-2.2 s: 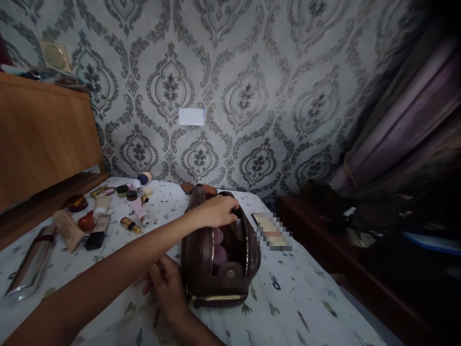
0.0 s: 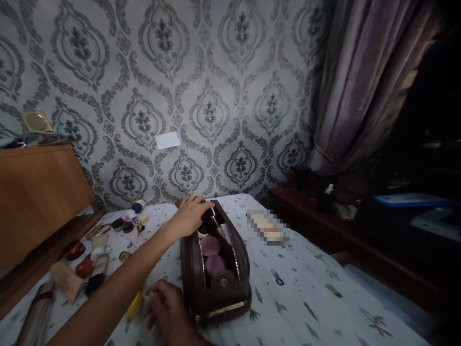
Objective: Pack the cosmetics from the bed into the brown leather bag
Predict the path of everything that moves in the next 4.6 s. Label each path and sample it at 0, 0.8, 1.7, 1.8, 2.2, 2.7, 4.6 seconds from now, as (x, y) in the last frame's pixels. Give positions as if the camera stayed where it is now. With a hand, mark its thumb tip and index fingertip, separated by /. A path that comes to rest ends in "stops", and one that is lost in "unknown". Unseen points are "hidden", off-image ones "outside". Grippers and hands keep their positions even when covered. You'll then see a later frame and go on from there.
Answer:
left hand: (196, 214)/(214, 207) (205, 211)/(214, 209) (137, 259)/(144, 257) (137, 261)/(142, 259) (139, 268)/(142, 266) (142, 270)/(143, 270) unknown
right hand: (145, 288)/(146, 298) (146, 290)/(145, 300) (146, 291)/(144, 300) (146, 293)/(144, 301) (148, 295)/(143, 298) (142, 288)/(133, 286) (122, 312)/(116, 306)

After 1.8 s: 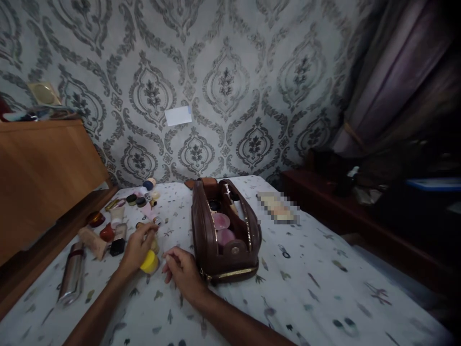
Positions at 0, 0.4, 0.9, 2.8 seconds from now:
right hand: (164, 256)/(163, 262) (166, 258)/(162, 260) (160, 252)/(152, 250) (145, 268)/(139, 264)

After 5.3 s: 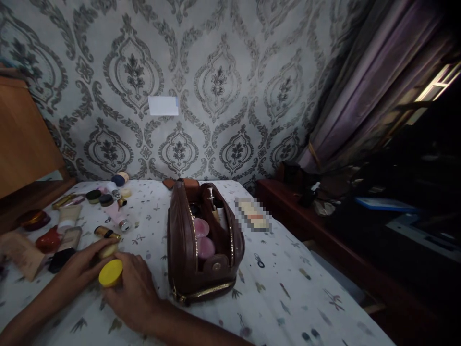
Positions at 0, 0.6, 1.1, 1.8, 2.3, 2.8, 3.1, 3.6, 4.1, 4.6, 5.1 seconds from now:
small gold and black bottle: (107, 234) (107, 234) (107, 234) (107, 234) (101, 238) (88, 237) (109, 243) (120, 253) stops
right hand: (105, 292)/(110, 261) (105, 287)/(109, 257) (128, 248)/(121, 248) (122, 251)/(115, 253) (118, 257)/(115, 255) (109, 267)/(111, 259) (118, 260)/(121, 246) (117, 261)/(117, 260) (114, 265)/(114, 265) (113, 266)/(113, 265) (116, 262)/(115, 262)

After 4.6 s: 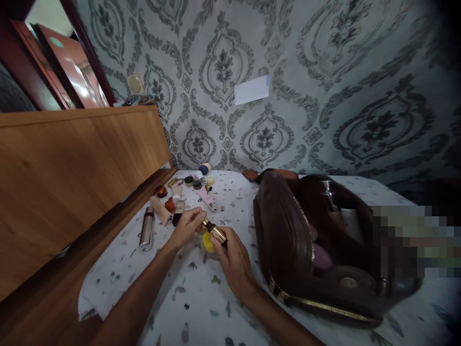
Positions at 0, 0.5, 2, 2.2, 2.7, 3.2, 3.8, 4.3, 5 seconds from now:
small gold and black bottle: (215, 232) (217, 231) (219, 232) (220, 233) (221, 229) (223, 226) (281, 203) (376, 223) (322, 207)
left hand: (207, 212)/(200, 225) (207, 215)/(210, 216) (210, 220)/(210, 221) (210, 221)/(210, 221) (208, 216)/(209, 217) (209, 214)/(209, 213) (247, 187)/(246, 183) (327, 196)/(322, 197) (302, 197)/(304, 197)
right hand: (215, 237)/(214, 236) (217, 235)/(214, 234) (217, 233)/(215, 240) (217, 233)/(215, 239) (218, 236)/(219, 227) (228, 227)/(223, 237) (237, 224)/(224, 234) stops

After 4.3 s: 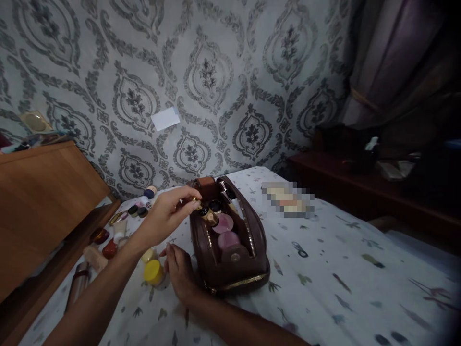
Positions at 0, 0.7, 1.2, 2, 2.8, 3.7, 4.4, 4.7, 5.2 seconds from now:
left hand: (198, 200)/(202, 201) (206, 200)/(208, 200) (204, 208)/(206, 204) (207, 214)/(208, 207) (206, 204)/(209, 200) (216, 200)/(219, 198) (223, 209)/(229, 205) unknown

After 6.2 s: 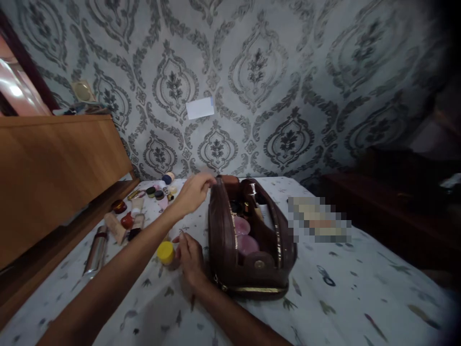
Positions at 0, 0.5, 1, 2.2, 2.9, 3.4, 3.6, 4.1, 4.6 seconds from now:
gold lipstick tube: (133, 194) (133, 194) (133, 194) hidden hidden hidden hidden (157, 197) (177, 227)
left hand: (208, 185)/(217, 186) (160, 227)/(168, 224) (158, 232)/(164, 230) (134, 200)/(140, 199) unknown
right hand: (181, 233)/(173, 244) (178, 237)/(173, 244) (175, 238)/(172, 246) (177, 234)/(174, 240) (179, 235)/(174, 243) (180, 235)/(175, 243) (180, 236)/(175, 243) (181, 232)/(176, 238) (188, 224)/(181, 235)

